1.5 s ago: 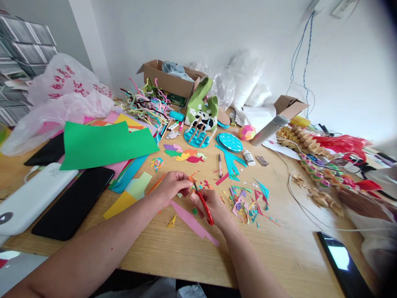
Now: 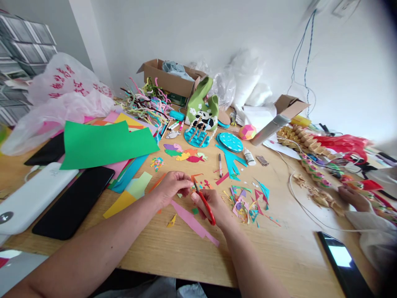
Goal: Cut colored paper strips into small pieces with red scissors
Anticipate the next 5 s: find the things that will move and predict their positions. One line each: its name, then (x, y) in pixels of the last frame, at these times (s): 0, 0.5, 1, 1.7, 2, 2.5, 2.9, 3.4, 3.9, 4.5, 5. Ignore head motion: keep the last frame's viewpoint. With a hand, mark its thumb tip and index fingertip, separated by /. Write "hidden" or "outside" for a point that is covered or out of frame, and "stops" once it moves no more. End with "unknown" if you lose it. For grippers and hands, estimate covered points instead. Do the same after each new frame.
right hand: (187, 197)/(199, 209) (187, 199)/(200, 211) (187, 198)/(199, 209) (187, 197)/(200, 209) (187, 197)/(199, 209) (187, 197)/(199, 209) (187, 196)/(199, 208) (187, 197)/(199, 209) (187, 197)/(199, 209) (189, 200)/(198, 210) (194, 204)/(196, 215)

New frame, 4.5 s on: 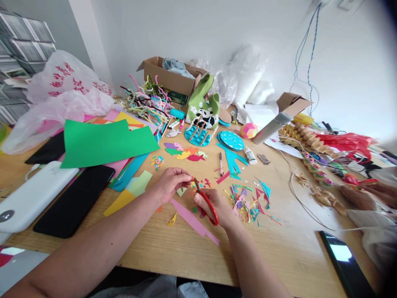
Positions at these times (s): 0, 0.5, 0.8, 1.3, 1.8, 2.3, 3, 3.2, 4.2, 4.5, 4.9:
red scissors: (205, 199) (204, 202) (218, 197) (218, 188) (217, 190) (205, 200) stops
small orange paper piece: (192, 180) (192, 180) (192, 175) (199, 185) (199, 189) (196, 178) (196, 177) (196, 178) (194, 182) stops
left hand: (194, 179)/(192, 179) (194, 177)/(192, 178) (191, 173)/(189, 174) (199, 184)/(198, 184) (200, 188)/(199, 190) (196, 178)/(193, 180) (197, 178)/(194, 181) (198, 179)/(194, 181) stops
right hand: (190, 198)/(199, 209) (195, 203)/(197, 214) (209, 190)/(206, 204) (204, 184)/(209, 185) (201, 189)/(206, 189) (190, 195)/(198, 203) (189, 194)/(194, 204) stops

